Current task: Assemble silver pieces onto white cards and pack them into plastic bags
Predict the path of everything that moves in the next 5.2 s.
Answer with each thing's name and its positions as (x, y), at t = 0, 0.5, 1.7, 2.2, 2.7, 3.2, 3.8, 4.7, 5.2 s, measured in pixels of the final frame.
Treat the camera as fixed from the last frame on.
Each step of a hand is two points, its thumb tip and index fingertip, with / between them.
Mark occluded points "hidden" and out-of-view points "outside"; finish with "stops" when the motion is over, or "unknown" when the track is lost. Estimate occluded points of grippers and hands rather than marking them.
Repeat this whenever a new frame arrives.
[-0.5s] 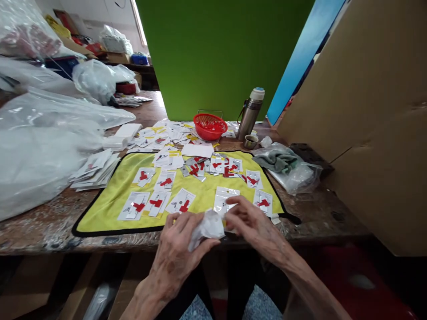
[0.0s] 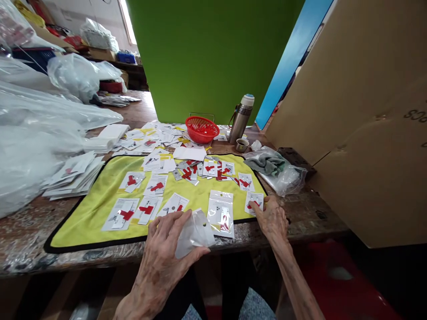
white and clear plastic bag: (194, 233) (200, 225) (203, 228) (201, 256) (202, 255) (218, 210) stops
white card with red and silver pieces: (254, 204) (240, 222) (200, 233) (199, 262) (202, 261) (222, 228) (222, 228) (222, 228) hidden
white and clear plastic bag: (189, 154) (189, 154) (189, 154) (189, 154) (189, 154) (195, 152) (200, 152) (186, 221) (190, 229)
left hand: (203, 241)/(192, 213) (209, 237)/(199, 211) (213, 242)/(208, 210) (208, 231)/(204, 237) (209, 223)/(201, 231) (188, 155)/(187, 157) (192, 153)/(192, 155) (181, 211)/(177, 215) (189, 232)/(190, 251)
right hand: (253, 202)/(261, 202) (238, 215)/(239, 215) (204, 221)/(214, 223) (200, 248)/(207, 246) (207, 228)/(213, 235) (227, 198)/(223, 194) (218, 164)/(217, 158) (198, 216)/(209, 225) (193, 230)/(203, 242)

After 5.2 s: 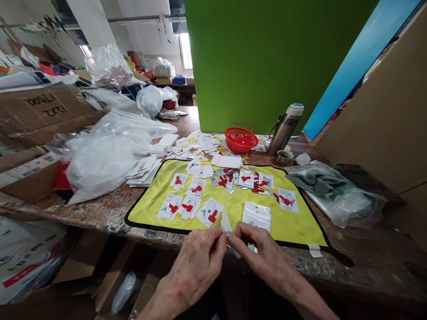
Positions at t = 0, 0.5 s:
white and clear plastic bag: (228, 233) (232, 242)
left hand: (225, 236)/(224, 255) (233, 258)/(233, 276)
right hand: (229, 235)/(238, 250) (246, 252)/(234, 244)

